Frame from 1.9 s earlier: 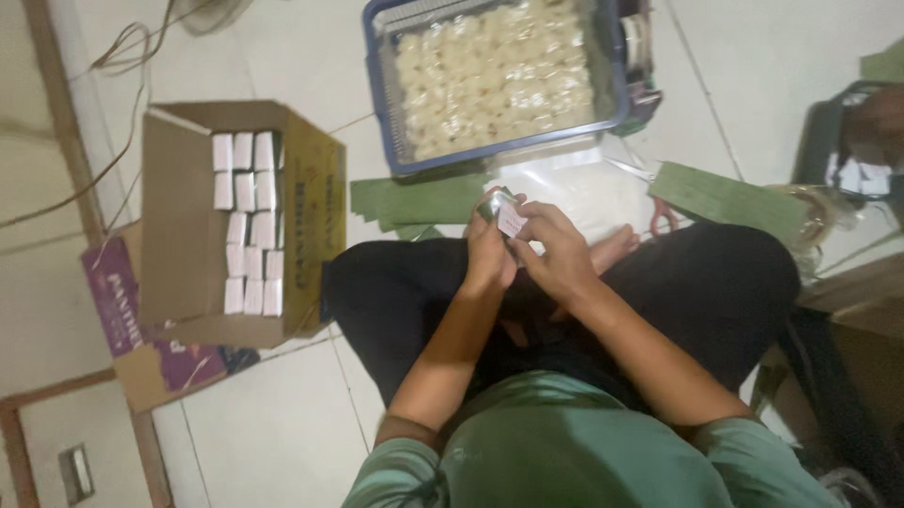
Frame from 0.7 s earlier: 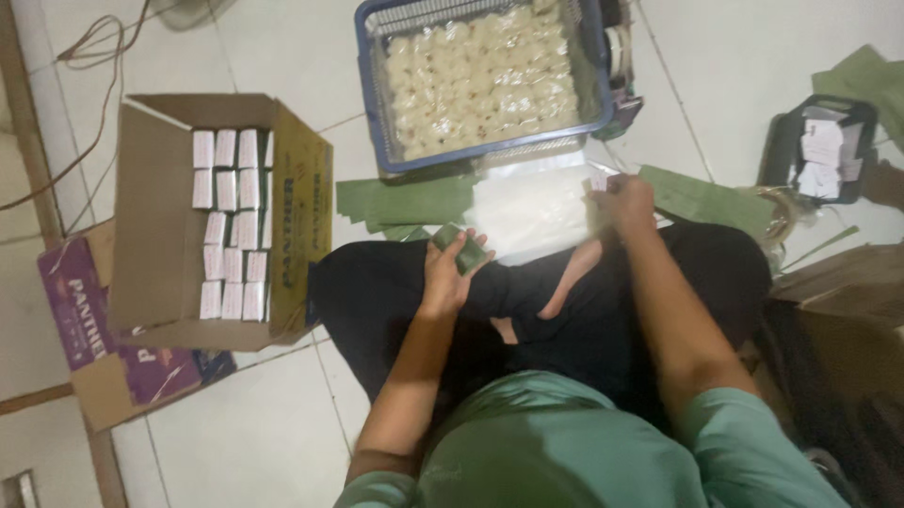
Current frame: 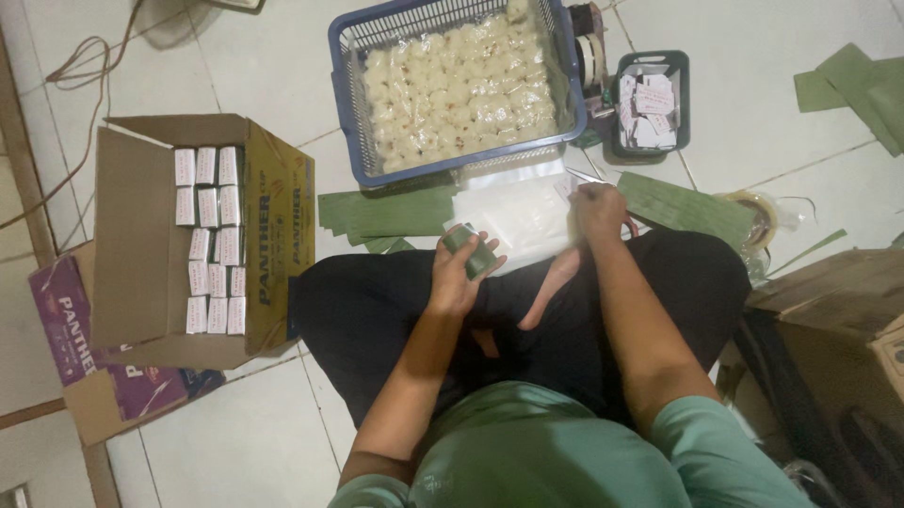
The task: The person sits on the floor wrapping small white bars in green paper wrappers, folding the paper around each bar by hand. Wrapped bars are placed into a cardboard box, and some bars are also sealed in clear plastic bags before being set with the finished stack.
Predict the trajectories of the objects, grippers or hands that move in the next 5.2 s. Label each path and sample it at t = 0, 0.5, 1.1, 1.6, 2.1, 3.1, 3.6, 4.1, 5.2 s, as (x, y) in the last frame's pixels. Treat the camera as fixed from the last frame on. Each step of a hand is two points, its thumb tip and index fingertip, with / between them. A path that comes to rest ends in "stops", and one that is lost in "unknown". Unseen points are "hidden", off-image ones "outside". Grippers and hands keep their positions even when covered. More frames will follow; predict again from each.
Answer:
green wrapped bar: (470, 250) (440, 252) (425, 273) (434, 258) (449, 248) (493, 242) (488, 229) (488, 218) (491, 207)
white printed paper label: (578, 192) (571, 198) (452, 259) (448, 262) (459, 232) hidden hidden hidden (488, 197)
white printed paper label: hidden hidden (562, 197) (562, 197) (562, 197) (577, 182) (686, 114) stops
small dark basket of labels: (651, 104) (651, 104) (651, 104) (651, 104) (651, 104) (651, 104) (667, 86) (664, 124) (664, 124)
left hand: (473, 241)/(462, 227) (454, 245)/(444, 223) (451, 265)/(416, 219) (460, 257)/(431, 213) (458, 247)/(446, 210) (469, 230)/(480, 233) (467, 222)/(474, 221) (460, 213)/(465, 209) (493, 242)/(491, 231)
right hand: (569, 187)/(579, 179) (574, 194)/(570, 193) (466, 250)/(471, 239) (469, 246)/(468, 234) (466, 269)/(459, 228) (576, 190)/(575, 180) (665, 120)/(696, 105) (602, 101)/(604, 104) (510, 220)/(521, 189)

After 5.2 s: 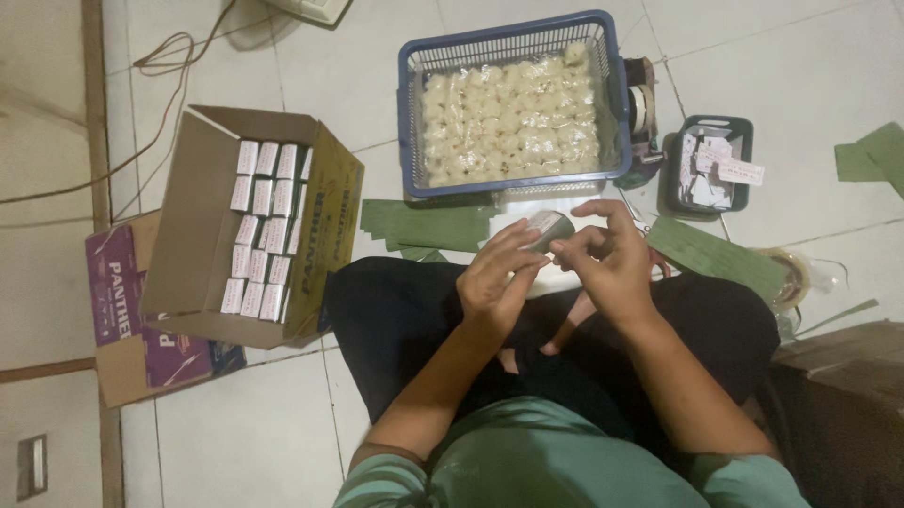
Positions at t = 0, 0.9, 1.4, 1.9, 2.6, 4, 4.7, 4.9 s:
green wrapped bar: (545, 231) (350, 224) (261, 234) (253, 231) stops
white printed paper label: (544, 222) (354, 218) (262, 226) (253, 231) stops
clear plastic wrapping sheet: hidden hidden hidden (554, 249) (564, 254) (588, 74) (563, 91) (553, 166)
small white food bar: (575, 54) (575, 54) (575, 54) hidden hidden (559, 50) (552, 94) (531, 156)
left hand: (538, 265)/(539, 255) (384, 232)/(358, 212) (293, 229)/(276, 238) (323, 174)/(303, 162) (554, 263)/(553, 262) (578, 33)/(583, 17) (574, 83)/(576, 83) (555, 151)/(563, 139)
right hand: (556, 247)/(570, 220) (455, 256)/(452, 183) (485, 261)/(480, 231) (611, 226)/(614, 217) (595, 220)/(595, 215) (548, 245)/(548, 239) (552, 231)/(550, 226) (590, 213)/(596, 195)

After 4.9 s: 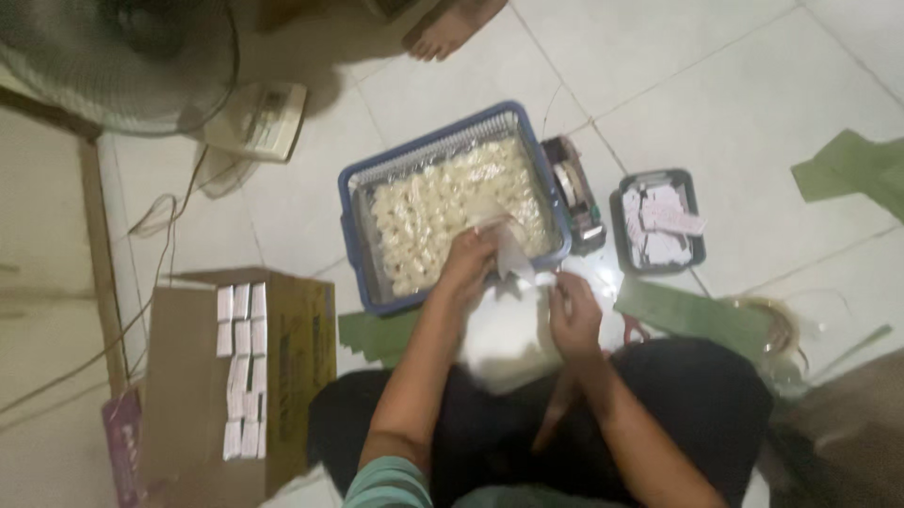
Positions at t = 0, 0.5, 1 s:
clear plastic wrapping sheet: (506, 248) (502, 333) (481, 355)
small white food bar: (487, 237) (459, 307) (499, 347)
left hand: (503, 234)/(510, 219) (473, 304)/(468, 297) (470, 405)/(477, 341)
right hand: (548, 292)/(550, 273) (561, 322)/(558, 310) (501, 366)/(512, 344)

